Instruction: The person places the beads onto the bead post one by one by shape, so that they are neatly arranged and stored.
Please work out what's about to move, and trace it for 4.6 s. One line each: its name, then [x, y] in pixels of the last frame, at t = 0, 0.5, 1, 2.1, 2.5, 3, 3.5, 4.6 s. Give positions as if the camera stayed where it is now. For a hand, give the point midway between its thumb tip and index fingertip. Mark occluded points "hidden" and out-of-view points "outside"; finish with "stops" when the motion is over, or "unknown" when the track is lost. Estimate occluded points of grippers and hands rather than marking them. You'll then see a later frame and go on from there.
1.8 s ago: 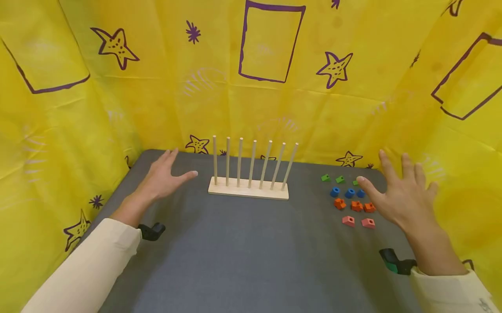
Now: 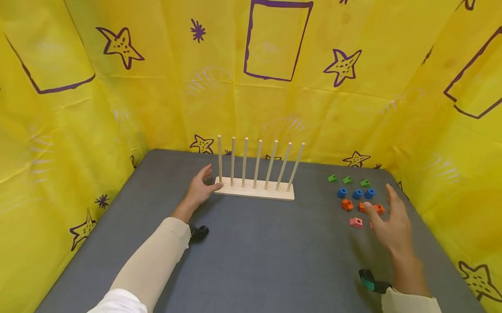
pink bead: [356, 223] [356, 223] [356, 223] [353, 215] [350, 201] [339, 170] [305, 150] [253, 130]
right hand: [378, 194] [369, 203] [360, 212] [355, 216] [352, 201] [339, 173] [304, 151] [249, 129]

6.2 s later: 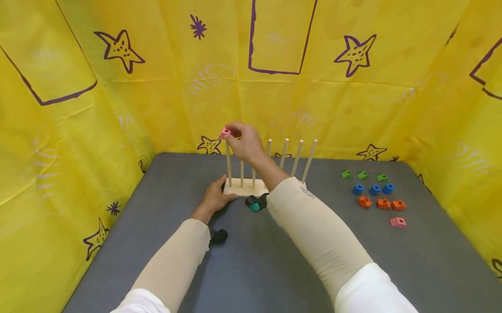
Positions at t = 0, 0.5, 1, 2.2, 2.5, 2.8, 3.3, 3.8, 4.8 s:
pink bead: [225, 134] [226, 141] [227, 149] [228, 180] [228, 183] stops
right hand: [221, 131] [223, 137] [225, 143] [228, 173] [228, 175] [231, 176] [240, 170] [261, 164] [347, 179]

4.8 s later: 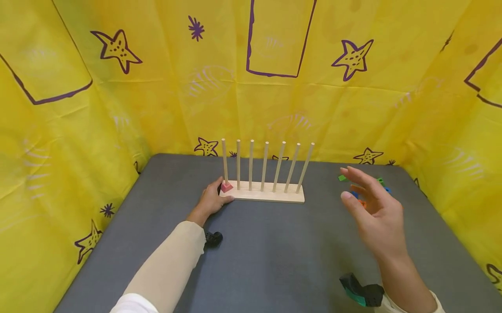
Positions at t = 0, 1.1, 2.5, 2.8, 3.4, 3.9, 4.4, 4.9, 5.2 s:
pink bead: [394, 226] [394, 226] [394, 226] [392, 225] [394, 222] [396, 204] [383, 186] [359, 169] [338, 158]
right hand: [345, 183] [421, 199] [402, 220] [398, 224] [398, 224] [398, 204] [385, 188] [363, 171] [340, 158]

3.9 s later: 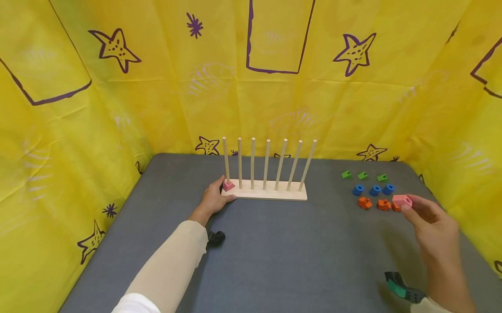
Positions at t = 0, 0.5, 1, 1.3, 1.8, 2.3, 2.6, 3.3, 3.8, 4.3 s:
pink bead: [402, 201] [388, 182] [363, 166] [341, 154] [297, 141] [264, 132] [243, 129] [225, 130] [223, 137] [223, 144]
right hand: [404, 202] [390, 185] [367, 168] [344, 155] [297, 142] [261, 131] [241, 128] [222, 128] [219, 135] [217, 137]

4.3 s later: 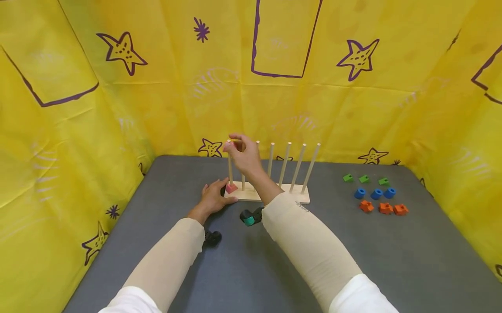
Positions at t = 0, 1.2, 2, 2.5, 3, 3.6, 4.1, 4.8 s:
pink bead: [228, 146] [229, 182] stops
right hand: [222, 140] [230, 174] [234, 178] [253, 178] [301, 173] [360, 173] [379, 183] [369, 197]

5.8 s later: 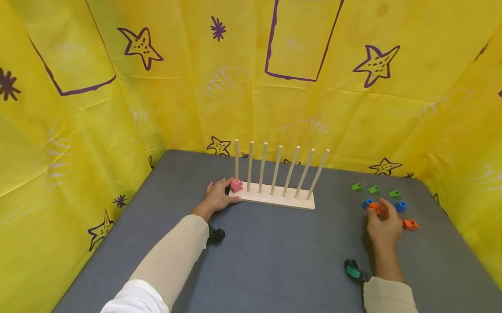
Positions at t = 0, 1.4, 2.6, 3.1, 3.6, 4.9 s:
orange bead: [376, 209] [346, 158] [281, 131] [271, 134] [267, 142] [264, 166]
right hand: [377, 204] [344, 156] [275, 129] [265, 133] [261, 139] [261, 159]

